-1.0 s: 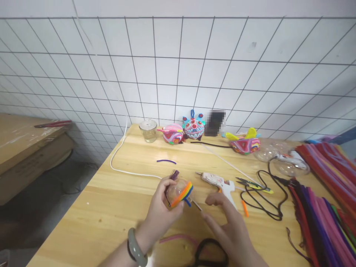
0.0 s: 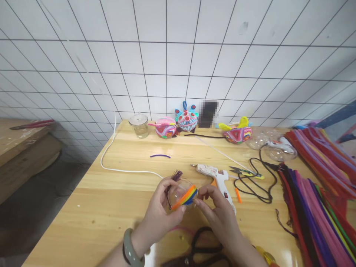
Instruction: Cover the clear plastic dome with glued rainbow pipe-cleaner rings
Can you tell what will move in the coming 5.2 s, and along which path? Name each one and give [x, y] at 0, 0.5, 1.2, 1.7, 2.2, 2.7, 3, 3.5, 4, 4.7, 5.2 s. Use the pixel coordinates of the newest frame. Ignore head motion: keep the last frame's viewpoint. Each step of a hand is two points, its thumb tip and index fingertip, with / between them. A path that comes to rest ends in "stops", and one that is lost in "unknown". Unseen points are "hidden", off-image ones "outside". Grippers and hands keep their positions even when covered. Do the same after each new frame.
left hand: [186, 208]/[178, 187] [184, 202]/[175, 184] [186, 205]/[182, 191] [186, 207]/[181, 189] [187, 206]/[179, 188] [189, 206]/[179, 189] [188, 206]/[180, 186] [187, 205]/[180, 184] [187, 205]/[178, 182] [184, 201]/[179, 180] [180, 195]/[180, 180]
right hand: [197, 195]/[200, 200] [197, 201]/[193, 203] [197, 204]/[189, 203] [197, 202]/[193, 210] [196, 196]/[198, 205] [195, 196]/[198, 202] [193, 197]/[196, 202] [191, 200]/[191, 203] stops

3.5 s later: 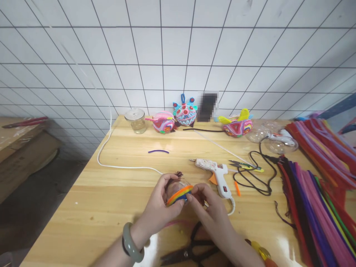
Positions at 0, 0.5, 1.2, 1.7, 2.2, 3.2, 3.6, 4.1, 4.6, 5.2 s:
clear plastic ball with rainbow rings: [180, 194] [178, 192] [178, 193] [181, 198] [181, 196] [181, 200] stops
left hand: [186, 201]/[178, 180] [185, 200]/[176, 178] [182, 197]/[178, 176] [178, 191]/[179, 175] [188, 203]/[184, 182] [182, 195]/[182, 184] [183, 198]/[180, 183] [183, 199]/[181, 183] [183, 202]/[180, 184] [182, 202]/[180, 183]

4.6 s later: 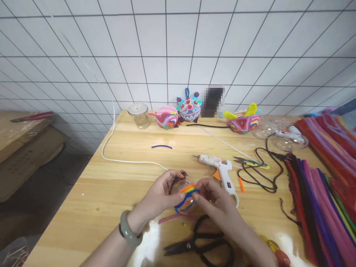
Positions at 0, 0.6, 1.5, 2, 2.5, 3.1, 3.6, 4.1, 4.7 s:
clear plastic ball with rainbow rings: [185, 197] [185, 196] [186, 198] [186, 198] [186, 197] [186, 196] [194, 192] [192, 189] [191, 188]
left hand: [187, 196]/[184, 178] [187, 196]/[184, 178] [188, 199]/[185, 179] [188, 201]/[185, 179] [184, 193]/[185, 175] [189, 196]/[186, 173] [168, 167]/[173, 169] [177, 175]/[169, 171] [177, 176]/[172, 166]
right hand: [192, 193]/[195, 194] [190, 192]/[195, 193] [190, 193]/[189, 181] [190, 196]/[185, 184] [190, 195]/[187, 183] [191, 193]/[188, 182] [205, 181]/[192, 185] [203, 181]/[193, 182] [201, 180]/[193, 182]

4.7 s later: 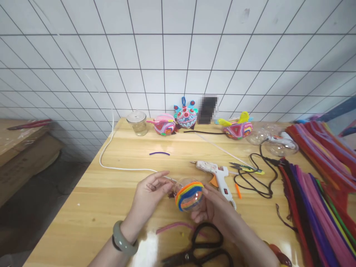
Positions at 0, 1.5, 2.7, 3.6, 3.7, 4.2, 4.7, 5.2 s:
clear plastic ball with rainbow rings: [189, 195] [184, 198] [180, 193] [180, 194] [180, 194] [155, 171] [139, 165] [145, 166]
left hand: [174, 184]/[169, 173] [188, 211]/[181, 176] [177, 199]/[176, 171] [177, 197]/[175, 170] [177, 197]/[175, 170] [145, 169]/[152, 157] [125, 162]/[137, 153] [133, 162]/[141, 155]
right hand: [198, 187]/[191, 189] [190, 205]/[189, 184] [190, 205]/[188, 180] [187, 206]/[185, 184] [188, 205]/[185, 184] [195, 197]/[198, 200] [192, 202]/[195, 216] [194, 208]/[183, 211]

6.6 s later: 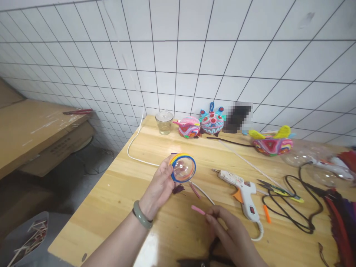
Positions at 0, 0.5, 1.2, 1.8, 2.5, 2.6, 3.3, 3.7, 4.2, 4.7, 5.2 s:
clear plastic ball with rainbow rings: [182, 168] [185, 170] [172, 166] [160, 161] [201, 195] [202, 198] [211, 206] [219, 204] [216, 202] [216, 203] [220, 208]
long pink pipe cleaner: [206, 214] [228, 219] [206, 224] [206, 228] [204, 222] stops
left hand: [175, 164]/[176, 155] [186, 174]/[176, 154] [162, 155]/[167, 149] [150, 153]/[158, 149] [195, 181]/[199, 178] [197, 184]/[201, 180] [204, 204]/[206, 183] [192, 175]/[187, 184] [204, 208]/[218, 200] [197, 199]/[205, 187] [188, 184]/[187, 185]
right hand: [207, 213]/[206, 224] [221, 205]/[216, 201] [212, 212]/[201, 207] [206, 218]/[196, 211] [219, 210]/[221, 192] [216, 213]/[219, 193] [215, 225]/[213, 189] [237, 219]/[216, 184] [215, 218]/[218, 188] [228, 220]/[216, 187] [243, 210]/[212, 198]

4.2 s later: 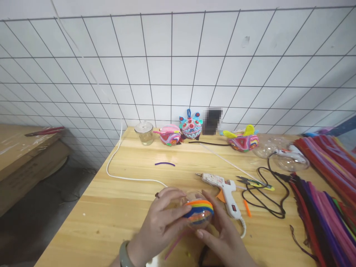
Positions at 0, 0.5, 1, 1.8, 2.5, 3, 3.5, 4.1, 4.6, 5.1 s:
clear plastic ball with rainbow rings: [198, 210] [198, 211] [201, 216] [196, 214] [195, 211] [191, 214] [192, 212] [193, 213] [181, 198] [165, 186]
left hand: [186, 220]/[196, 209] [178, 211]/[184, 197] [170, 196]/[169, 198] [174, 197]/[180, 206] [186, 211]/[188, 191] [192, 227]/[189, 189] [190, 225]/[186, 187] [190, 225]/[186, 189] [179, 210]/[176, 179] [154, 183]/[162, 174]
right hand: [199, 227]/[201, 193] [209, 228]/[198, 193] [219, 214]/[193, 207] [210, 221]/[194, 201] [204, 223]/[195, 192] [192, 236]/[194, 198] [197, 232]/[197, 196] [196, 232]/[201, 195] [223, 192]/[227, 187] [222, 195]/[231, 203]

